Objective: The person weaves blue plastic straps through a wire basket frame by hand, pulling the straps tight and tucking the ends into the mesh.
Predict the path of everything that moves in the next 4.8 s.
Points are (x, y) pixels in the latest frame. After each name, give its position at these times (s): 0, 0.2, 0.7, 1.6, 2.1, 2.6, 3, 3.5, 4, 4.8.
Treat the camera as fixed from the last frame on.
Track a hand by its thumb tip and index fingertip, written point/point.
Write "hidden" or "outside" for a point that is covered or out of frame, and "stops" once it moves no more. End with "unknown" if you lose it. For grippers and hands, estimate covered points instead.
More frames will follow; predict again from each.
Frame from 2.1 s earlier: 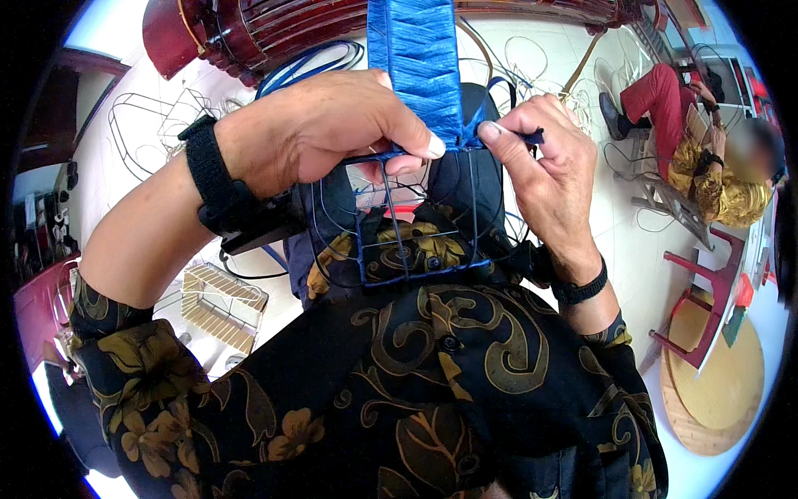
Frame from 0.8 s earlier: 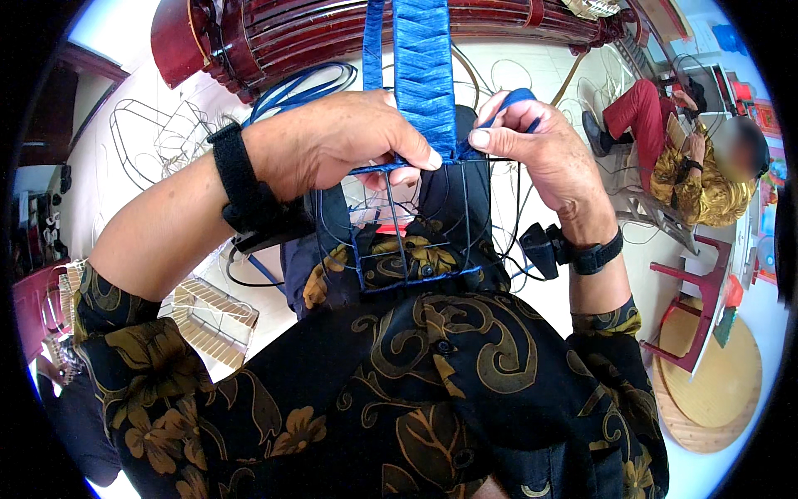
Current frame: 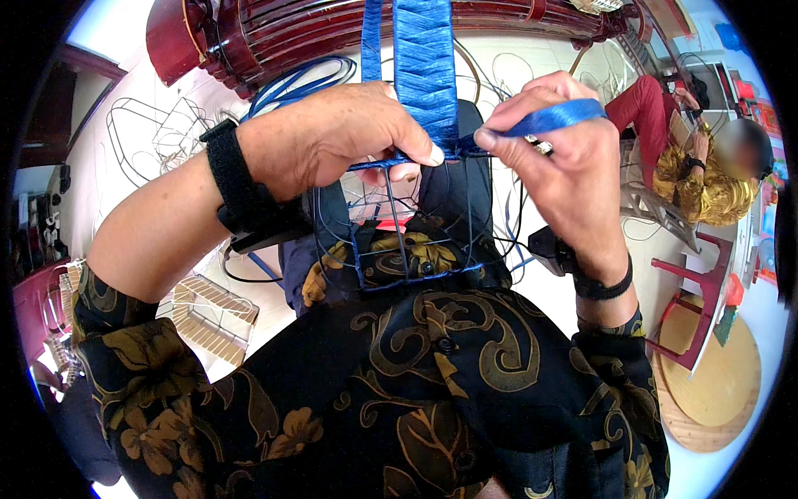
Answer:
wire basket frame with blue handle: (418, 190) (415, 191) (409, 191) (415, 185) (410, 195) (425, 196) (434, 189) (435, 186) (410, 188) (415, 187)
blue plastic strap: (559, 116) (550, 204) (523, 238) (500, 239) (505, 253) (450, 247) (462, 194) (449, 205) (458, 199) (461, 197)
left hand: (431, 158)/(427, 158) (428, 157)/(427, 155) (426, 157)/(426, 154) (427, 155)/(444, 142) (420, 150)/(436, 143) (421, 152)/(445, 143) (416, 156)/(457, 131) (420, 159)/(486, 121) (368, 158)/(362, 133) (367, 155)/(363, 166)
right hand: (487, 141)/(495, 126) (476, 184)/(476, 176) (468, 215)/(457, 188) (441, 240)/(443, 215) (452, 253)/(448, 230) (555, 148)/(535, 138) (448, 172)/(411, 174) (443, 158)/(420, 173) (459, 155)/(455, 169) (462, 159)/(463, 158)

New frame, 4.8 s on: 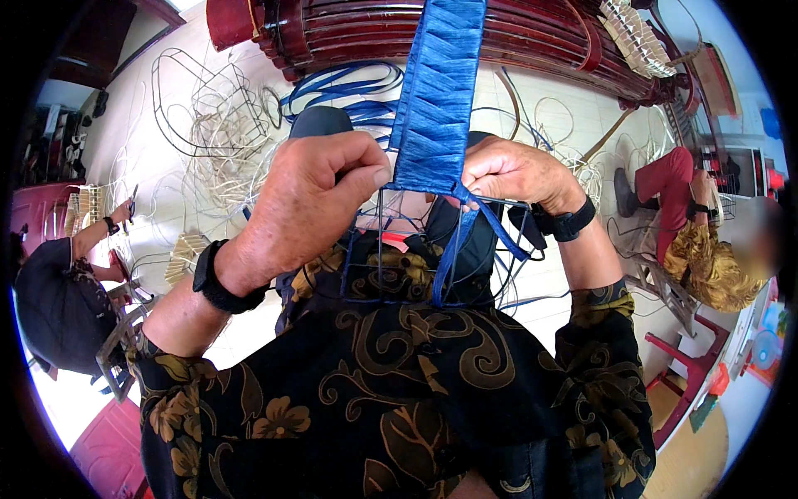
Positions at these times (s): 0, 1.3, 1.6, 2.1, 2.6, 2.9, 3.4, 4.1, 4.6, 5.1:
blue plastic strap: (461, 235) (455, 245) (455, 244) (446, 238) (437, 238) (441, 247) (451, 245) (484, 196) (512, 192) (495, 199)
left hand: (378, 173)/(373, 183) outside outside (393, 154)/(381, 94) (434, 179)/(434, 187) (433, 180)/(424, 189) (442, 183)/(432, 187) (451, 185)/(443, 193) (445, 185)/(437, 191) (450, 188)/(434, 196)
right hand: (470, 198)/(474, 196) (473, 190)/(459, 199) (473, 192)/(459, 199) (456, 199)/(457, 205) (448, 213)/(441, 216) (514, 133)/(503, 125) (451, 245)/(483, 243) (501, 199)/(499, 191) (508, 199)/(503, 182) (495, 176)/(509, 171)

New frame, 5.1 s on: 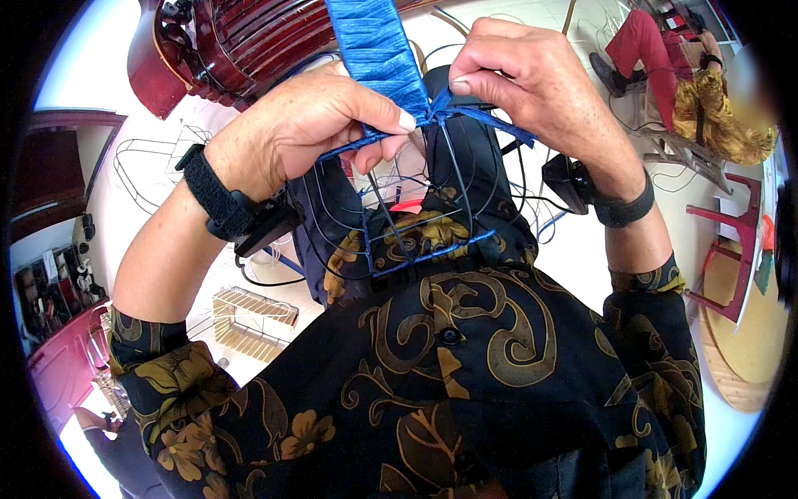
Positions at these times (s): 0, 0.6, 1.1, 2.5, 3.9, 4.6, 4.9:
wire basket frame with blue handle: (401, 175) (400, 174) (398, 174) (415, 171) (422, 173) stops
blue plastic strap: (468, 110) (457, 114) (456, 121) (438, 127) (445, 144) (447, 153) (454, 141)
left hand: (417, 118)/(406, 134) (419, 120)/(405, 132) (419, 120)/(406, 134) (379, 120)/(420, 101) (376, 151)/(426, 121) stops
right hand: (456, 87)/(467, 77) (458, 121)/(472, 107) (450, 126)/(464, 113) (463, 169)/(460, 146) (467, 139)/(478, 137) (470, 151)/(479, 142) (483, 159)/(490, 130)

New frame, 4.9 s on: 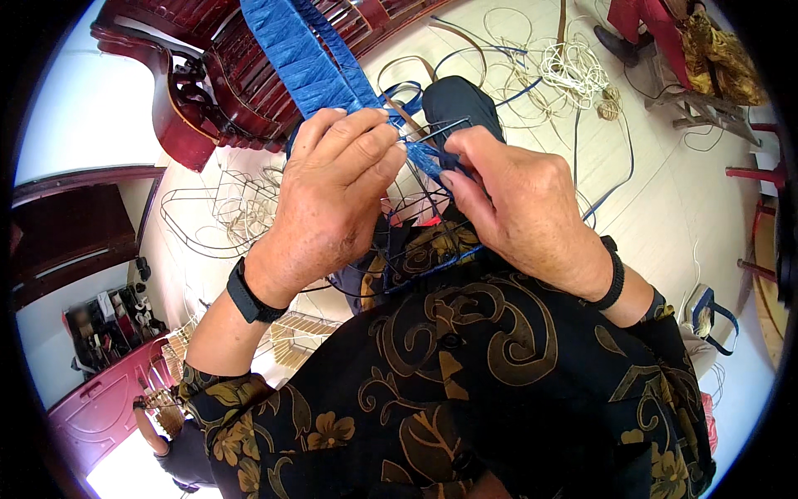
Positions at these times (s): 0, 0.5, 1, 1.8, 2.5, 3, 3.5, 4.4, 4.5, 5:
wire basket frame with blue handle: (409, 193) (410, 195) (420, 204) (413, 182) (412, 183) (415, 172) (413, 171) (420, 185) (426, 189) (383, 193)
blue plastic strap: (428, 162) (441, 173) (438, 175) (400, 218) (408, 218) (435, 212) (433, 176) (425, 173) (429, 164) (415, 155)
left hand: (367, 182)/(399, 150) (384, 180)/(403, 150) (409, 174)/(408, 155) (377, 170)/(389, 154) (381, 180)/(400, 159) (400, 182)/(413, 156) (409, 187)/(413, 155) (406, 187)/(416, 156) (403, 191)/(421, 156) (333, 144)/(339, 128)
right hand: (461, 172)/(458, 144) (465, 200)/(466, 162) (468, 193)/(455, 170) (441, 161)/(453, 159) (440, 186)/(444, 178) (449, 189)/(451, 184) (440, 191)/(457, 176) (447, 184)/(446, 183) (456, 185)/(452, 181) (462, 184)/(458, 186)

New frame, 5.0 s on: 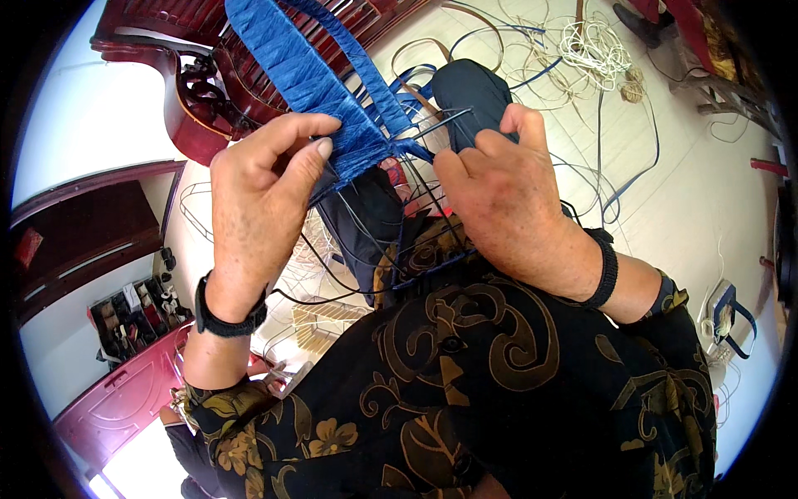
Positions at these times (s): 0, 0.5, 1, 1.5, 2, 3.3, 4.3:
wire basket frame with blue handle: (380, 193) (384, 191) (394, 188) (389, 186) (382, 189) (391, 167) (390, 190)
blue plastic strap: (415, 150) (413, 150) (412, 155) (410, 158) (407, 155) (430, 163) (421, 163)
left hand: (325, 147)/(331, 129) (368, 130)/(383, 120) (379, 134)/(377, 124) (385, 147)/(377, 144) (376, 118)/(392, 115) (417, 208)/(429, 183) (330, 126)/(347, 145)
right hand: (468, 179)/(462, 182) (459, 180)/(460, 183) (451, 183)/(461, 188) (456, 183)/(466, 192) (455, 186)/(463, 190) (478, 185)/(493, 183) (479, 205)/(479, 207)

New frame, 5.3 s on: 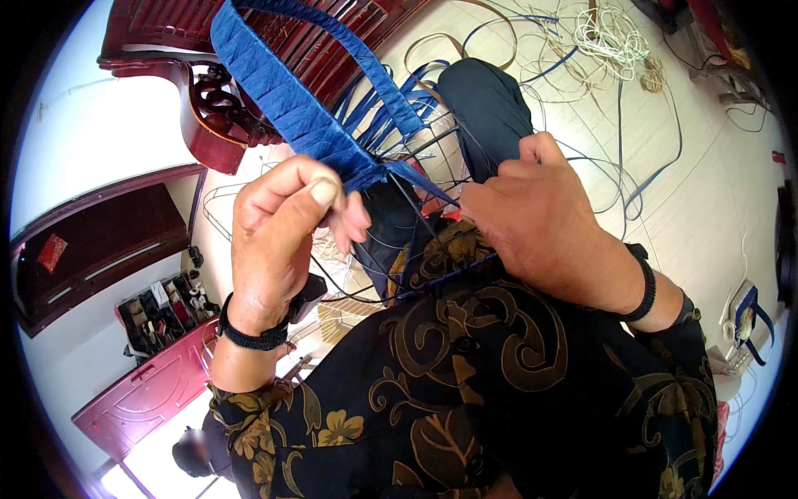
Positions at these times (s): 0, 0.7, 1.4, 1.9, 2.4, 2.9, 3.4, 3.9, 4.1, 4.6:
wire basket frame with blue handle: (389, 206) (389, 206) (381, 206) (377, 206) (381, 207) (382, 204) (381, 208) (410, 205) stops
blue plastic strap: (421, 182) (414, 190) (388, 173) (388, 170) (392, 173) (394, 180) (398, 184) (435, 207) (434, 204) (446, 198)
left hand: (326, 180)/(339, 185) (374, 178)/(380, 156) (371, 154)/(368, 151) (348, 151)/(352, 133) (368, 154)/(377, 155) (375, 162)/(375, 165) (379, 165)/(368, 167) (381, 168)/(373, 168) (380, 170)/(381, 165) (380, 170)/(386, 161)
right hand: (485, 217)/(483, 220) (461, 226)/(474, 217) (419, 199)/(426, 187) (430, 212)/(429, 198) (434, 211)/(435, 201) (429, 225)/(429, 204) (427, 213)/(433, 198) (447, 103)/(447, 104) (418, 142)/(411, 145) (411, 189)/(413, 193)

